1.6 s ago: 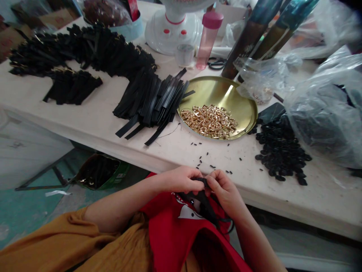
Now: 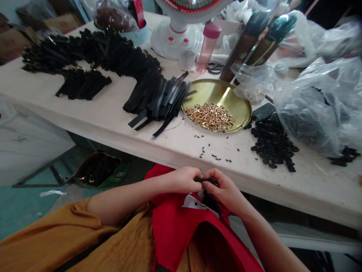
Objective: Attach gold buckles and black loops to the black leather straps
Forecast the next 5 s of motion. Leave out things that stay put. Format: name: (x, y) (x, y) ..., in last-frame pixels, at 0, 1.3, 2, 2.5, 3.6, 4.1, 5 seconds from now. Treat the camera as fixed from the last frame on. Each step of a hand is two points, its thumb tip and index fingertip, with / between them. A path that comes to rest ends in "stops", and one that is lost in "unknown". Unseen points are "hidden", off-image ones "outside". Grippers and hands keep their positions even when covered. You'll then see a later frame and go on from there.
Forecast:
black leather strap with gold buckle: (204, 180) (203, 202) (198, 160) (200, 158) (203, 159) (202, 158) (207, 167)
left hand: (200, 187)/(200, 186) (201, 210)/(199, 210) (205, 168)/(203, 170) (207, 165)/(204, 168) (208, 168)/(206, 169) (206, 171)/(206, 170) (209, 167)/(209, 167)
right hand: (203, 184)/(205, 181) (207, 202)/(210, 203) (209, 171)/(212, 172) (209, 168)/(207, 174) (209, 171)/(208, 174) (210, 167)/(207, 172) (210, 174)/(208, 175)

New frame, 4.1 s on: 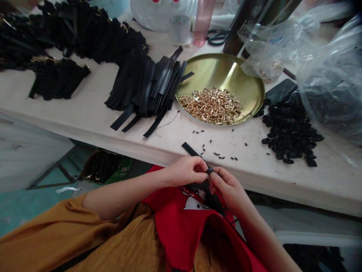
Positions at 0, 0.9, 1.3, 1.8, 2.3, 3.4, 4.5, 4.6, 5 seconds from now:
black leather strap with gold buckle: (201, 161) (207, 172) (205, 185) (205, 186) (204, 187) (203, 193) (202, 191) (202, 193) (203, 183)
left hand: (205, 178)/(206, 175) (209, 174)/(209, 172) (199, 186)/(198, 188) (200, 187)/(197, 188) (201, 188)/(196, 191) (199, 194)/(193, 198) (199, 195)/(190, 195) (200, 197)/(190, 196) (202, 190)/(195, 189)
right hand: (210, 173)/(208, 176) (211, 180)/(209, 180) (206, 191)/(203, 191) (208, 189)/(206, 198) (206, 190)/(206, 199) (206, 195)/(205, 202) (208, 195)/(205, 197) (207, 197)/(205, 200) (208, 188)/(206, 192)

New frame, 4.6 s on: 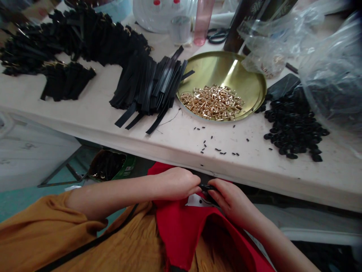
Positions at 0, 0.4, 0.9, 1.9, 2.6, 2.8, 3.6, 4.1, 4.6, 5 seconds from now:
black leather strap with gold buckle: (204, 187) (205, 178) (203, 157) (215, 141) stops
black leather strap: hidden hidden hidden (156, 82) (194, 156) (204, 173) (196, 173) (209, 151) (211, 162) (214, 159)
small black loop: hidden hidden hidden hidden hidden hidden (236, 145) (228, 151) (220, 160) (222, 158)
left hand: (201, 191)/(192, 190) (204, 183)/(196, 183) (205, 161)/(200, 161) (159, 80)/(159, 83) (215, 128)/(210, 136) (223, 164)/(226, 160) (214, 152)/(223, 153) (214, 152)/(212, 163) (217, 162)/(213, 167) (220, 160)/(213, 165)
right hand: (209, 191)/(207, 194) (210, 182)/(208, 186) (209, 156)/(208, 163) (241, 143)/(238, 142) (290, 132)/(286, 130) (280, 120)/(282, 125) (239, 144)/(236, 138) (230, 152)/(229, 146) (223, 161)/(221, 154) (225, 156)/(221, 153)

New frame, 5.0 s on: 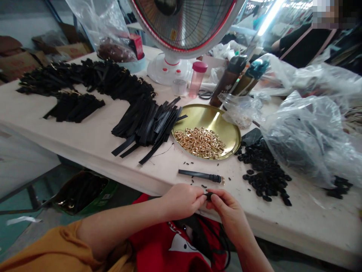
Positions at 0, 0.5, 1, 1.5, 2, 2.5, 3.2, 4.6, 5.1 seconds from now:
black leather strap: (201, 197) (201, 193) (204, 195) (207, 188) (206, 193) (205, 198) (198, 192) (195, 172) (193, 167)
small black loop: (209, 196) (209, 191) (212, 192) (209, 188) (207, 193) (208, 197) (207, 192) hidden hidden
gold buckle: hidden hidden hidden hidden hidden hidden hidden (220, 148) (207, 170)
left hand: (206, 199)/(200, 203) (206, 195)/(202, 199) (202, 196)/(198, 201) (203, 189)/(207, 174) (203, 191)/(209, 182) (203, 196)/(212, 181) (201, 194)/(210, 176) (197, 174)/(195, 182) (204, 171)/(203, 170)
right hand: (211, 196)/(208, 191) (214, 191)/(210, 189) (216, 191)/(209, 189) (212, 187)/(209, 184) (207, 193)/(208, 198) (210, 195)/(207, 202) (213, 193)/(208, 193) (222, 149)/(221, 152) (208, 171)/(209, 172)

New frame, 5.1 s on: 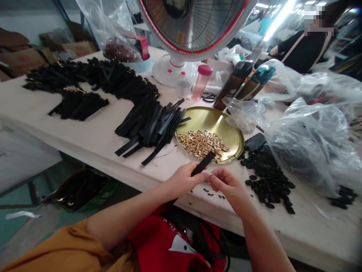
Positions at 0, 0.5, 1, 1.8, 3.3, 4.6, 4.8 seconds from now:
black leather strap: (196, 171) (194, 184) (193, 185) (194, 190) (203, 200) (210, 183) (208, 184)
gold buckle: (210, 175) (206, 185) (204, 191) (205, 195) (199, 198) (209, 183) (211, 181)
small black loop: hidden hidden hidden hidden hidden (241, 175) (224, 185)
left hand: (207, 176)/(206, 174) (204, 188)/(204, 191) (200, 189)/(202, 191) (202, 195)/(202, 198) (200, 202)/(197, 207) (212, 189)/(210, 192) (212, 187)/(210, 191)
right hand: (211, 176)/(212, 177) (206, 190)/(203, 182) (200, 196)/(200, 187) (199, 203)/(196, 202) (205, 203)/(206, 207) (238, 176)/(242, 177) (223, 186)/(226, 186)

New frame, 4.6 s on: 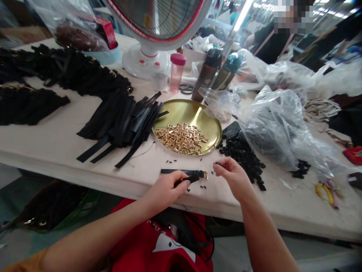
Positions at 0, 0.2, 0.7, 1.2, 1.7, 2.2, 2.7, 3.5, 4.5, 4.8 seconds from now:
black leather strap: (187, 178) (185, 179) (183, 185) (184, 187) (187, 192) (180, 204) (179, 202) (181, 210) (181, 213) (180, 221)
gold buckle: (186, 178) (187, 175) (184, 182) (185, 185) (181, 189) (186, 201) (194, 195) hidden hidden hidden
small black loop: (218, 164) (200, 177) (194, 179) (189, 186) (187, 192) (186, 207) (186, 202) (184, 210) hidden hidden
left hand: (189, 183)/(188, 187) (188, 181)/(187, 186) (184, 187)/(186, 189) (186, 191)/(188, 193) (182, 196)/(187, 184) (183, 205)/(181, 199) (178, 207)/(179, 204) (183, 211)/(185, 203) (176, 219)/(173, 223) (175, 223)/(169, 230)
right hand: (215, 165)/(219, 166) (198, 178)/(202, 178) (196, 181)/(195, 180) (193, 187)/(191, 183) (200, 190)/(189, 191) (187, 209)/(184, 206) (189, 195)/(190, 197) (187, 206)/(188, 206) (181, 215)/(185, 217) (181, 224)/(184, 225)

